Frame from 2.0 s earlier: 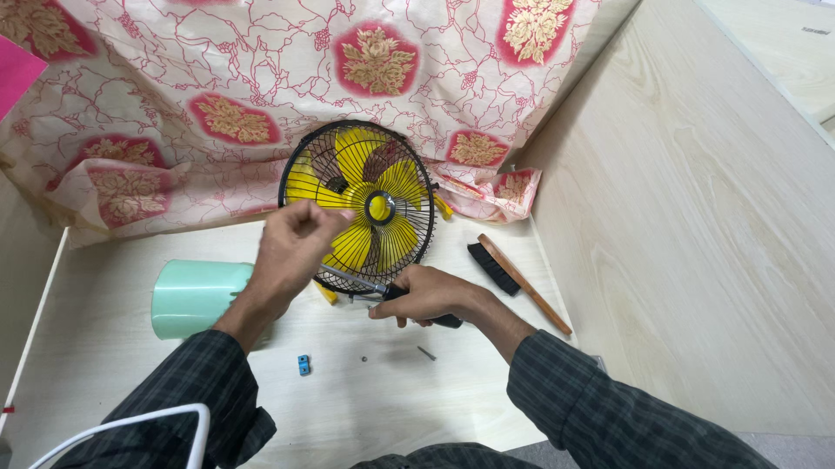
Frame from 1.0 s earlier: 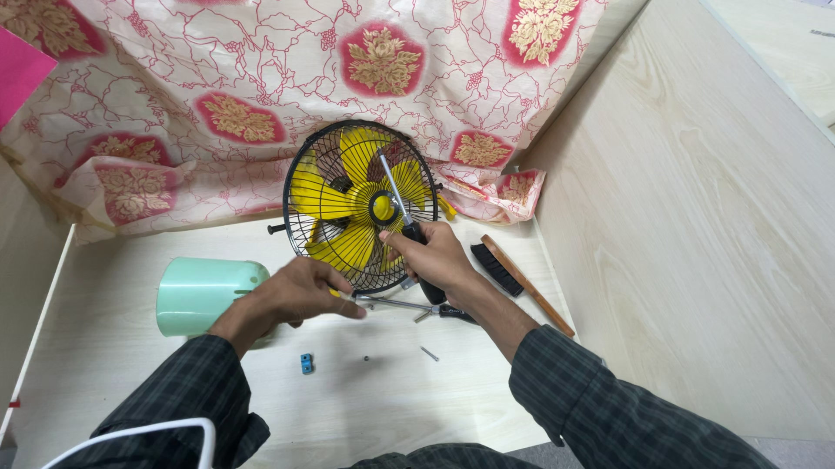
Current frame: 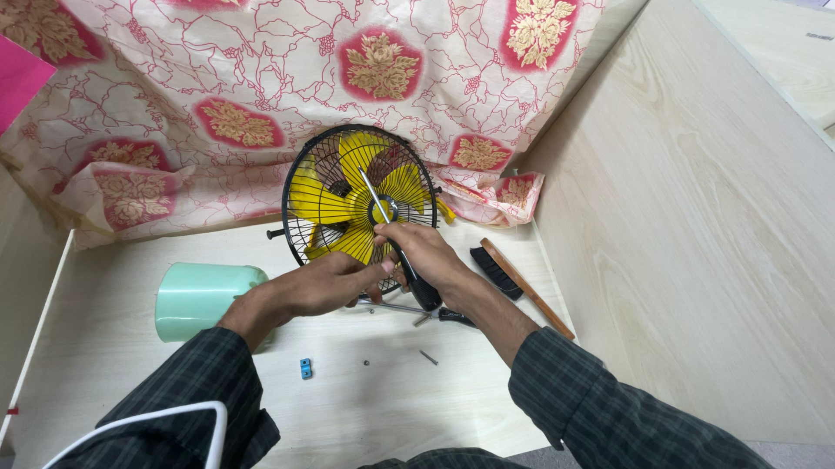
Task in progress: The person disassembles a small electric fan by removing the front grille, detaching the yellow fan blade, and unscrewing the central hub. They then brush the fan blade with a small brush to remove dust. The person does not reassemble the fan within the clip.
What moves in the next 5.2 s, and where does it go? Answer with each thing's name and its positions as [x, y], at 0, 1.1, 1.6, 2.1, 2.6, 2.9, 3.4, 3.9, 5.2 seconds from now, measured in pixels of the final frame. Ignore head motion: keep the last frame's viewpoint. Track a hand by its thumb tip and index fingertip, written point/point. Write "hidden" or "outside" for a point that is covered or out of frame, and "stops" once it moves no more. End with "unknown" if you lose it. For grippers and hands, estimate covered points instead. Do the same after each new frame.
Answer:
black-handled Phillips screwdriver: [397, 242] [390, 247] [390, 247] [394, 262] [375, 260] [375, 258] [403, 272] [416, 302] [447, 259]
left hand: [393, 267]/[378, 301] [353, 266]/[358, 258] [352, 284]/[377, 263] [304, 264]/[288, 250] [286, 244]/[259, 236] [286, 244]/[264, 229] [280, 252]/[270, 222] [314, 277]/[297, 261] [294, 249]/[281, 249]
right hand: [381, 229]/[377, 247] [370, 290]/[381, 273] [372, 290]/[376, 272] [374, 282]/[381, 275] [374, 284]/[365, 265] [376, 278]/[366, 258] [407, 291]/[397, 283] [423, 318]/[416, 301] [425, 271]/[423, 269]

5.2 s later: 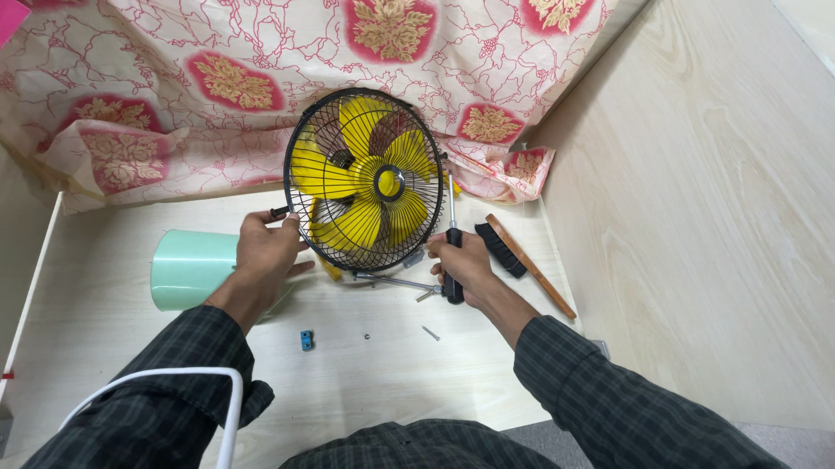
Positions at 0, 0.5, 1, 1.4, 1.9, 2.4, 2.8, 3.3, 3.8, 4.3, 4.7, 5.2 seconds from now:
left hand: [294, 221]/[281, 220] [334, 265]/[315, 248] [335, 266]/[315, 247] [333, 267]/[341, 268] [329, 260]/[337, 264] [326, 257]/[336, 261] [326, 254]/[337, 259] [322, 250]/[329, 259] [322, 251]/[332, 260] [322, 248]/[327, 257] [325, 232]/[324, 249] [316, 232]/[317, 249]
right hand: [430, 247]/[428, 245] [435, 239]/[443, 226] [436, 240]/[442, 227] [437, 236]/[441, 227] [436, 237]/[436, 230] stops

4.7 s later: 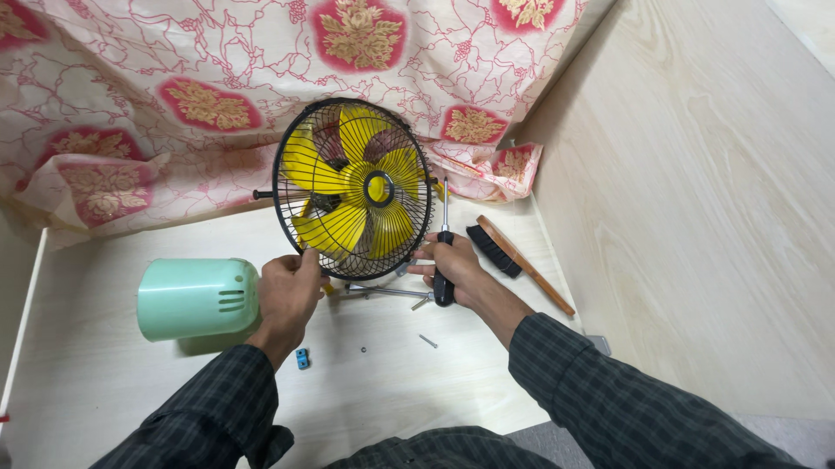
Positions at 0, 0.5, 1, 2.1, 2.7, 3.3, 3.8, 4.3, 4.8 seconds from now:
black-handled Phillips screwdriver: [445, 237] [444, 233] [438, 235] [414, 233] [404, 235] [395, 232] stops
left hand: [312, 252]/[313, 267] [303, 252]/[306, 268] [300, 249]/[304, 264] [305, 261]/[298, 256] [306, 251]/[314, 253] [287, 229]/[284, 232] [290, 239]/[285, 238] [289, 257]/[279, 247] [295, 270]/[281, 257]
right hand: [429, 253]/[427, 239] [430, 248]/[420, 239] [418, 246]/[415, 241] [404, 246]/[404, 253] [392, 248]/[395, 251] [385, 249]/[386, 246] [380, 249]/[385, 247] stops

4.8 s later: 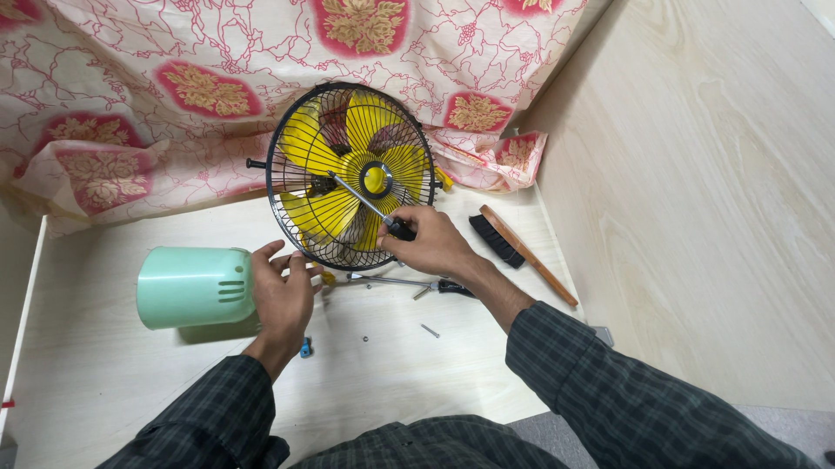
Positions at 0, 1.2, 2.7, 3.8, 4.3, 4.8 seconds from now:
black-handled Phillips screwdriver: [393, 224] [385, 232] [378, 234] [378, 230] [392, 220] [438, 219]
left hand: [296, 258]/[283, 246] [286, 259]/[298, 250] [293, 266]/[295, 242] [293, 258]/[289, 245] [265, 211]/[265, 193] [277, 231]/[269, 237]
right hand: [382, 242]/[385, 239] [373, 252]/[376, 243] [370, 255]/[371, 245] [369, 249]/[369, 238] [381, 237]/[384, 235] [410, 227]/[419, 235]

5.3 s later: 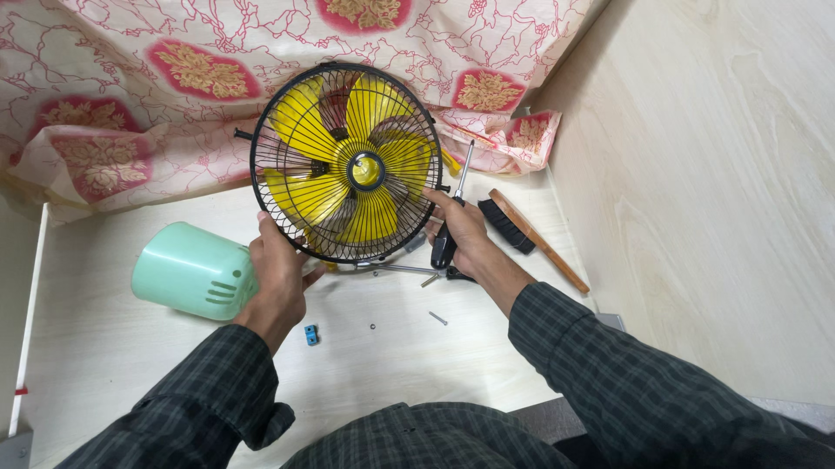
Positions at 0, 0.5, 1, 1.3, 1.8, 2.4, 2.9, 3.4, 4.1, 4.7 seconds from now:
black-handled Phillips screwdriver: [457, 205] [461, 200] [461, 215] [460, 215] [455, 205] [448, 198] [443, 203] [447, 212] [442, 223] [448, 219]
left hand: [265, 221]/[291, 229] [286, 220]/[280, 221] [327, 256]/[318, 255] [334, 250]/[339, 253] [316, 245]/[312, 250] [295, 243]/[287, 242] [301, 245]/[297, 244] [303, 251]/[303, 253] [285, 270]/[294, 249] [293, 256]/[297, 245]
right hand: [424, 190]/[430, 202] [419, 182]/[438, 205] [421, 197]/[436, 221] [431, 192]/[437, 228] [413, 185]/[440, 217] [400, 188]/[419, 212] [398, 191]/[415, 213] [396, 203]/[410, 222] [395, 212]/[422, 239] [402, 200]/[418, 227]

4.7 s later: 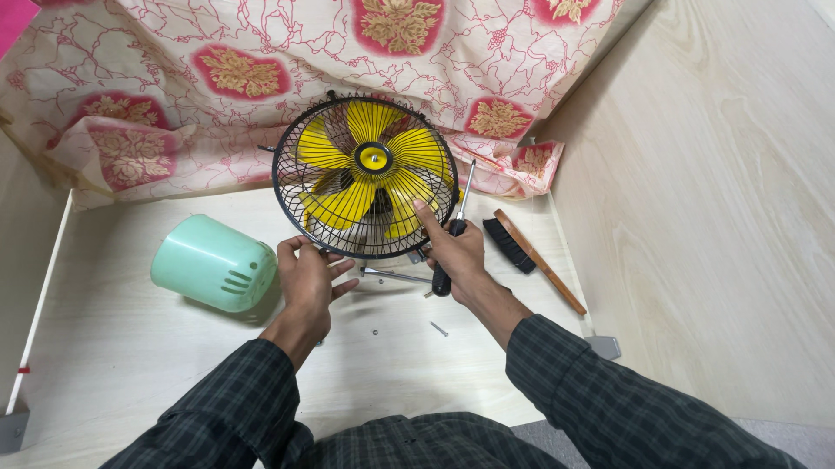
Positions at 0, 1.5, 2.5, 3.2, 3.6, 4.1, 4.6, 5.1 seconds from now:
small electric fan with yellow blades and black grille: [365, 177] [364, 176] [363, 182] [362, 181] [362, 180] [362, 181] [361, 181] [360, 206]
black-handled Phillips screwdriver: [458, 227] [473, 226] [471, 237] [478, 220] [481, 220] [483, 220] [475, 203] [479, 230]
left hand: [309, 251]/[312, 242] [301, 246]/[307, 243] [298, 218]/[289, 235] [336, 213]/[289, 218] [331, 211]/[288, 212] [321, 206]/[274, 210] [332, 212]/[269, 220] [303, 211]/[231, 225]
right hand: [417, 205]/[429, 233] [448, 202]/[449, 228] [450, 212]/[444, 230] [444, 221]/[451, 207] [451, 218]/[453, 216] [455, 222]/[452, 219] [441, 191]/[458, 184] [460, 209]/[453, 211]

